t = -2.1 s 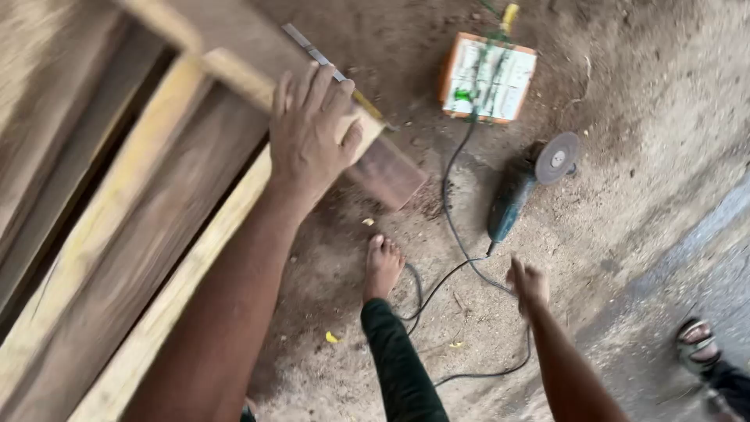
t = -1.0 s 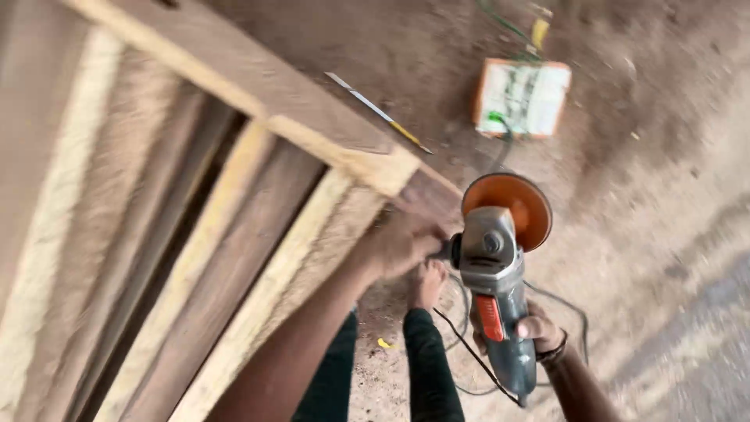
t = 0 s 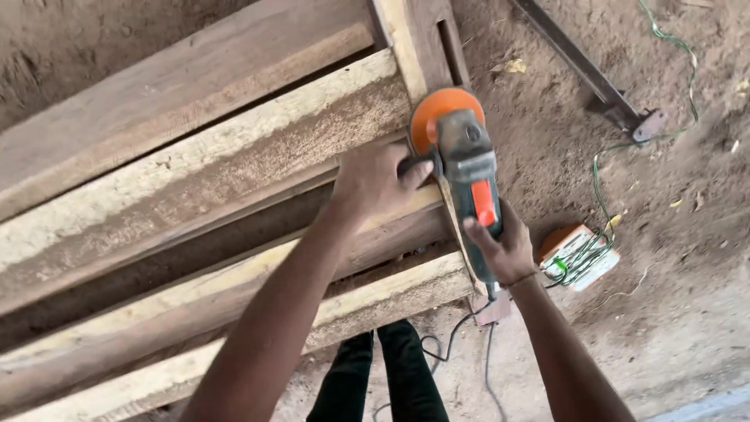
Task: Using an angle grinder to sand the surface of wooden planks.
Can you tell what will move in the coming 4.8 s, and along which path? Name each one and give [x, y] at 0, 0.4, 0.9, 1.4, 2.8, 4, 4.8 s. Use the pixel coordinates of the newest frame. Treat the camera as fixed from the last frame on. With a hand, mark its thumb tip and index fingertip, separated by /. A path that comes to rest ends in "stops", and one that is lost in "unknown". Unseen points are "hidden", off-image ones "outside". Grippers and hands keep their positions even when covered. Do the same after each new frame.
angle grinder with orange disc: [470, 173] [432, 32] outside outside outside [438, 55] outside
left hand: [433, 172]/[403, 183] [386, 28]/[363, 50] outside outside outside [386, 48]/[379, 64] outside/[372, 2]
right hand: [462, 223]/[483, 196] [440, 89]/[461, 68] outside outside outside [455, 95]/[468, 64] [464, 38]/[470, 16]

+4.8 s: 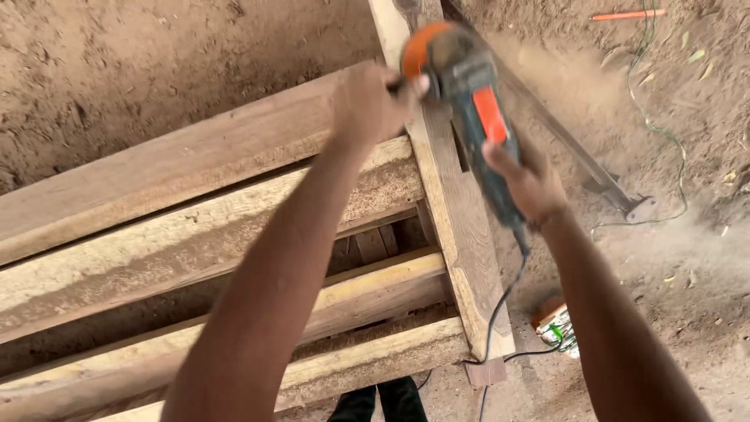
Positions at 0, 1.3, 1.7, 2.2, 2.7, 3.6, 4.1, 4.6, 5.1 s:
angle grinder with orange disc: [470, 84] [512, 190] [497, 197] [466, 192] [477, 295] [491, 301] [503, 296] [499, 362] [467, 345]
left hand: [425, 82]/[403, 99] [474, 189]/[450, 192] [460, 194]/[439, 197] [425, 189]/[416, 191] [447, 292]/[426, 293] [462, 291]/[441, 293] [474, 293]/[454, 291] [478, 364]/[453, 334] [438, 342]/[420, 328]
right hand: [488, 148]/[491, 120] [526, 251]/[534, 212] [505, 255]/[503, 251] [481, 250]/[480, 252] [488, 348]/[480, 336] [502, 353]/[496, 332] [509, 346]/[503, 333] [502, 406]/[498, 383] [472, 395]/[472, 372]

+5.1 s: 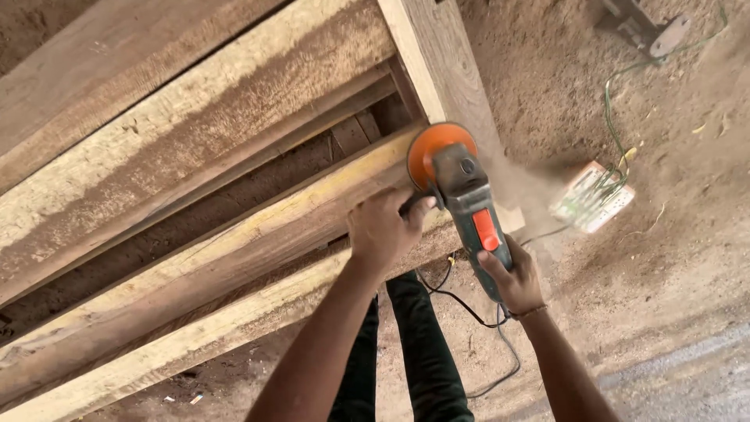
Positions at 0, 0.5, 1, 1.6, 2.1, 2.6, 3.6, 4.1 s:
angle grinder with orange disc: [470, 205] [471, 209] [480, 247] [498, 287] [515, 126] [520, 260] [468, 270] [488, 283]
left hand: [433, 202]/[415, 196] [434, 204]/[416, 206] [450, 244]/[427, 231] [480, 277]/[462, 264] [473, 117]/[449, 113] [502, 249]/[473, 234] [451, 256]/[431, 245] [478, 265]/[452, 255]
right hand: [480, 255]/[483, 238] [474, 261]/[475, 250] [482, 300]/[489, 282] [489, 330]/[488, 314] [519, 199]/[519, 182] [517, 313]/[518, 296] [460, 321]/[467, 299] [475, 329]/[474, 314]

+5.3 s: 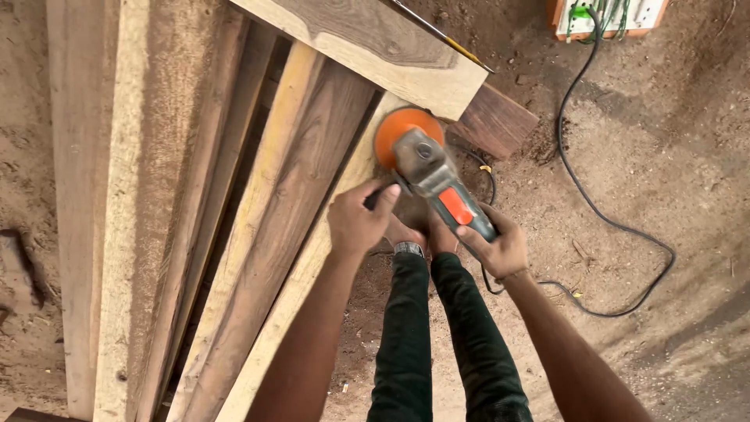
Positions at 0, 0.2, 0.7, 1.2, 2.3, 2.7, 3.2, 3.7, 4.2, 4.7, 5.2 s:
angle grinder with orange disc: [436, 184] [439, 181] [454, 192] [410, 234] [397, 175] [417, 157] [383, 203] [338, 253] [431, 189] [383, 260] [399, 205]
left hand: [397, 186]/[388, 183] [403, 188]/[389, 188] [412, 196]/[404, 195] [377, 243]/[371, 242] [358, 186]/[353, 184] [378, 166]/[363, 169] [346, 217]/[341, 218] [308, 272]/[307, 270] [392, 200]/[382, 196] [352, 277]/[346, 269] [364, 222]/[358, 220]
right hand: [456, 233]/[477, 205] [462, 230]/[481, 206] [472, 241]/[489, 217] [441, 272]/[448, 243] [429, 222]/[444, 190] [446, 204]/[454, 188] [414, 244]/[424, 216] [374, 287]/[387, 254] [457, 233]/[468, 212] [419, 293]/[464, 242] [434, 248]/[453, 219]

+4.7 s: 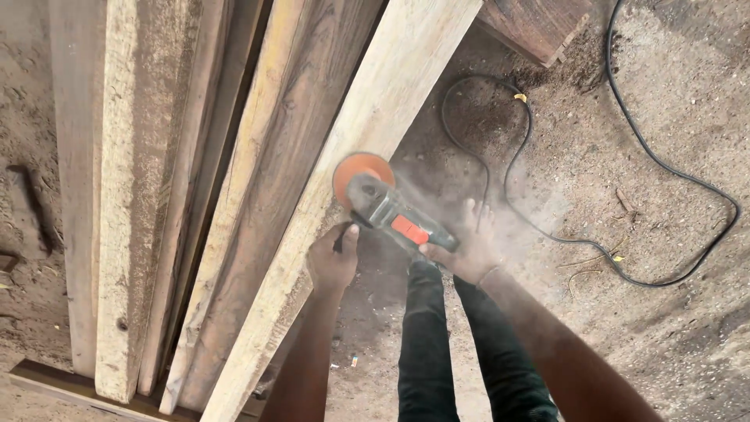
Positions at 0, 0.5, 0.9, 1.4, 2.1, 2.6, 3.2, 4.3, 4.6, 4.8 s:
angle grinder with orange disc: [388, 215] [406, 153] [383, 229] [368, 275] [340, 326] [336, 326] [379, 209] [401, 223] [401, 218] [372, 270]
left hand: [354, 228]/[349, 223] [369, 166]/[363, 170] [347, 242]/[343, 239] [331, 291]/[331, 291] [311, 346]/[314, 347] [311, 350]/[311, 342] [337, 230]/[333, 231] [361, 246]/[362, 248] [356, 238]/[355, 242] [332, 290]/[332, 292]
right hand: [425, 251]/[474, 201] [442, 198]/[463, 175] [414, 262]/[430, 231] [395, 307]/[407, 281] [369, 353]/[379, 321] [369, 353]/[385, 316] [414, 246]/[439, 223] [438, 262]/[455, 245] [436, 253]/[452, 238] [407, 304]/[420, 280]

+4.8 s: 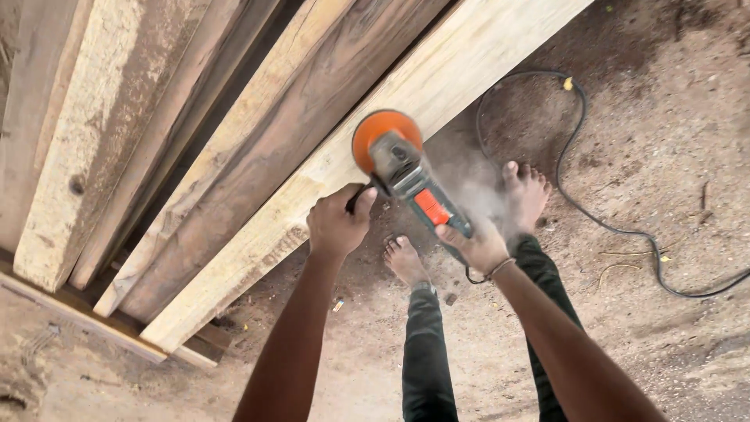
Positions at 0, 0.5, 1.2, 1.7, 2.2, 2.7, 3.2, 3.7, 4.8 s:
angle grinder with orange disc: [412, 185] [449, 140] [392, 190] [297, 260] [391, 210] [335, 235] [292, 263] [224, 299] [393, 194]
left hand: [373, 189]/[366, 195] [402, 145]/[395, 149] [350, 197]/[346, 202] [264, 282]/[265, 280] [347, 222]/[346, 222] [302, 251]/[299, 252] [253, 277]/[254, 278] [185, 318]/[194, 319] [350, 199]/[345, 206]
right hand: [438, 232]/[449, 216] [470, 196]/[486, 182] [421, 231]/[426, 218] [328, 294]/[347, 270] [420, 250]/[431, 234] [365, 268]/[377, 255] [319, 296]/[330, 285] [255, 327]/[274, 312] [418, 235]/[425, 227]

